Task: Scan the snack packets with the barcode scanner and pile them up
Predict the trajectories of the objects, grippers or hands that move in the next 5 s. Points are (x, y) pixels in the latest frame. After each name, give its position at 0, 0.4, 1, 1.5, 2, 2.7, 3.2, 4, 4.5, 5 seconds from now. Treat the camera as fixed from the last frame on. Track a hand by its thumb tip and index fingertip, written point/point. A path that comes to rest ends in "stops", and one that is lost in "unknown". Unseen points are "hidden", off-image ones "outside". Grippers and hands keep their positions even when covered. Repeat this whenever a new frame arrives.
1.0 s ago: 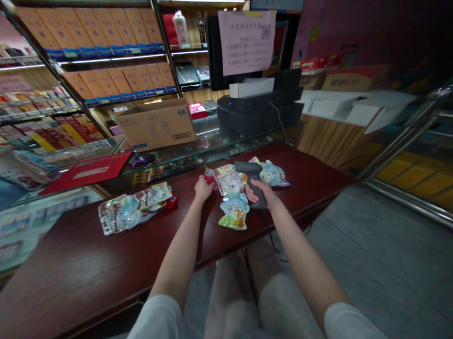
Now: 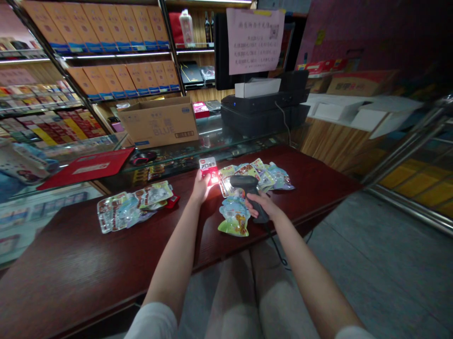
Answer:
dark gray barcode scanner: (251, 192) (253, 189) (258, 184) (257, 186) (253, 189) (252, 192) (257, 187) (278, 198) (291, 221) (283, 220)
red and white snack packet: (209, 169) (202, 170) (195, 178) (188, 185) stops
blue and green spout pouch: (234, 216) (234, 216) (234, 216) (234, 215) (219, 181) (219, 180) (198, 181) (166, 206) (180, 207) (180, 207)
left hand: (211, 173)/(209, 167) (201, 175)/(201, 170) (190, 176)/(190, 171) (229, 210)/(224, 206) (215, 172)/(214, 175) (212, 170)/(212, 173) (187, 172)/(190, 179) (193, 186)/(191, 181) (242, 192)/(229, 177) (228, 176)/(223, 172)
right hand: (246, 194)/(250, 201) (249, 192)/(251, 197) (255, 185)/(254, 191) (254, 186)/(254, 193) (251, 192)/(249, 195) (248, 196)/(247, 198) (254, 192)/(254, 194) (274, 201)/(274, 205) (288, 226)/(289, 229) (277, 224)/(280, 224)

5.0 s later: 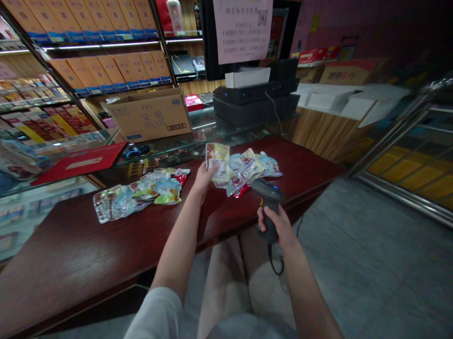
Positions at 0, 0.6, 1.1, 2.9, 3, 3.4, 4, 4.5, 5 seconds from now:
dark gray barcode scanner: (269, 202) (242, 183) (242, 187) (266, 181) (266, 181) (246, 183) (236, 187) (257, 183) (266, 177)
yellow and silver snack packet: (218, 162) (201, 154) (201, 158) (157, 185) stops
yellow and silver snack packet: hidden (219, 171) (219, 171) hidden (215, 163) (193, 154) (187, 163) (168, 173) (190, 178)
left hand: (219, 166)/(215, 162) (207, 160)/(204, 158) (204, 163)/(201, 159) unknown
right hand: (263, 206)/(267, 207) (234, 187)/(235, 189) (234, 192)/(237, 192) (261, 185)/(257, 184) (261, 185)/(257, 184) (241, 188)/(240, 188) (231, 192)/(230, 193) (252, 187)/(249, 186) (261, 181)/(257, 180)

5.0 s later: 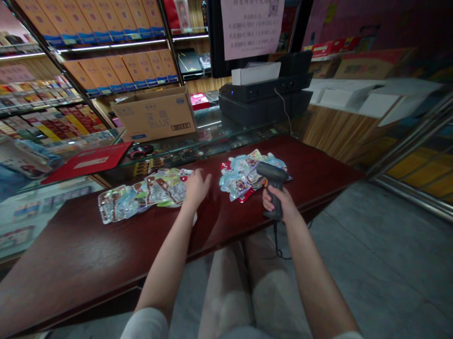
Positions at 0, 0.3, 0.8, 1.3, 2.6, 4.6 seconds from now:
dark gray barcode scanner: (273, 182) (273, 182) (273, 182) (263, 183) (256, 189) (278, 181)
blue and purple spout pouch: (233, 184) (237, 182) (231, 175) (215, 170) hidden (197, 185)
left hand: (208, 175)/(202, 172) (235, 181)/(220, 178) (228, 178)/(216, 169) (210, 163)/(208, 161) unknown
right hand: (268, 187)/(263, 184) (268, 185)/(263, 182) (268, 186)/(262, 183) (258, 188)/(254, 187) (253, 193)/(255, 198) (274, 184)/(267, 182)

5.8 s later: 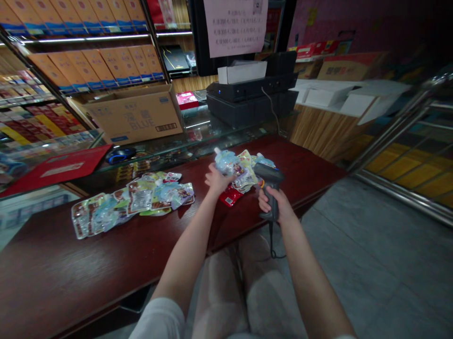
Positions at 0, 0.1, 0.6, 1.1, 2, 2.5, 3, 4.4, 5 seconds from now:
light blue spout pouch: (227, 163) (227, 160) (210, 157) (210, 165) (209, 166) (182, 172) (175, 182) (181, 185) (181, 185)
yellow and silver snack packet: hidden hidden (232, 175) (232, 175) (232, 175) (232, 175) (232, 175) (218, 169) (203, 160)
left hand: (235, 177)/(217, 165) (233, 176)/(217, 161) (216, 171)/(209, 161) (215, 178)/(209, 168) (215, 180)/(211, 169) (189, 179)/(183, 174) (180, 184)/(178, 171) (215, 177)/(210, 178) (206, 173)/(202, 168)
right hand: (266, 187)/(260, 185) (266, 187)/(260, 185) (263, 189)/(257, 187) (261, 192)/(254, 191) stops

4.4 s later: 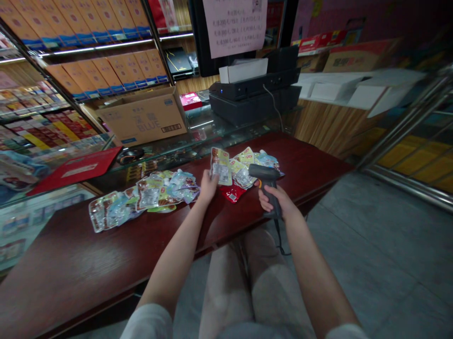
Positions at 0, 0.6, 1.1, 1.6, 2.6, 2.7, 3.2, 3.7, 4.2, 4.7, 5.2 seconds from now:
yellow and silver snack packet: (221, 166) (206, 158) (210, 159) (189, 163) (164, 185) (164, 187) (170, 191) stops
yellow and silver snack packet: (240, 170) (240, 170) (240, 170) (240, 170) (240, 170) (240, 170) (241, 171) (232, 166) (223, 161) (215, 156) (217, 157)
left hand: (219, 174)/(214, 175) (209, 170)/(206, 165) (212, 171)/(210, 167) (189, 171)/(186, 166) (187, 180)/(176, 181) (191, 177)/(183, 174) (232, 176)/(228, 173) unknown
right hand: (263, 186)/(257, 185) (261, 187)/(255, 187) (263, 186)/(258, 188) (262, 187)/(255, 186) (262, 187)/(255, 185) (262, 186)/(255, 184) (271, 180)/(264, 179) (270, 180)/(263, 179) (264, 182)/(258, 181) (263, 182)/(257, 183) (264, 183)/(259, 185)

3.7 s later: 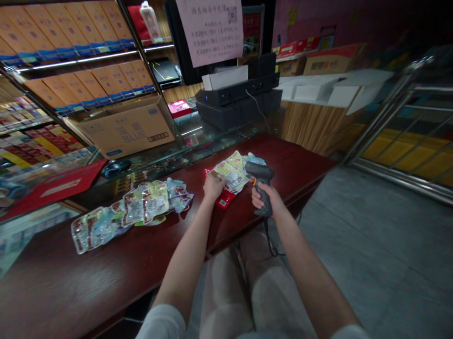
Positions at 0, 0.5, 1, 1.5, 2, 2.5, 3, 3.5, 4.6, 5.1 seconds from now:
dark gray barcode scanner: (261, 180) (255, 182) (254, 182) (256, 183) (255, 183) stops
yellow and silver snack packet: (218, 172) (209, 168) (200, 163) (203, 164) (193, 162) (178, 187) (177, 186) (186, 184) stops
red and white snack packet: hidden (212, 187) (212, 187) (212, 187) (212, 187) (212, 187) (212, 187) (212, 182) (195, 171) (195, 173)
right hand: (257, 183)/(251, 182) (251, 185)/(246, 185) (251, 186)/(246, 187) (252, 186)/(248, 188) (252, 187)/(247, 187) (252, 187)/(246, 187) (253, 187)/(246, 187) (252, 187)/(246, 187) (252, 187)/(245, 188) (249, 189)/(247, 192)

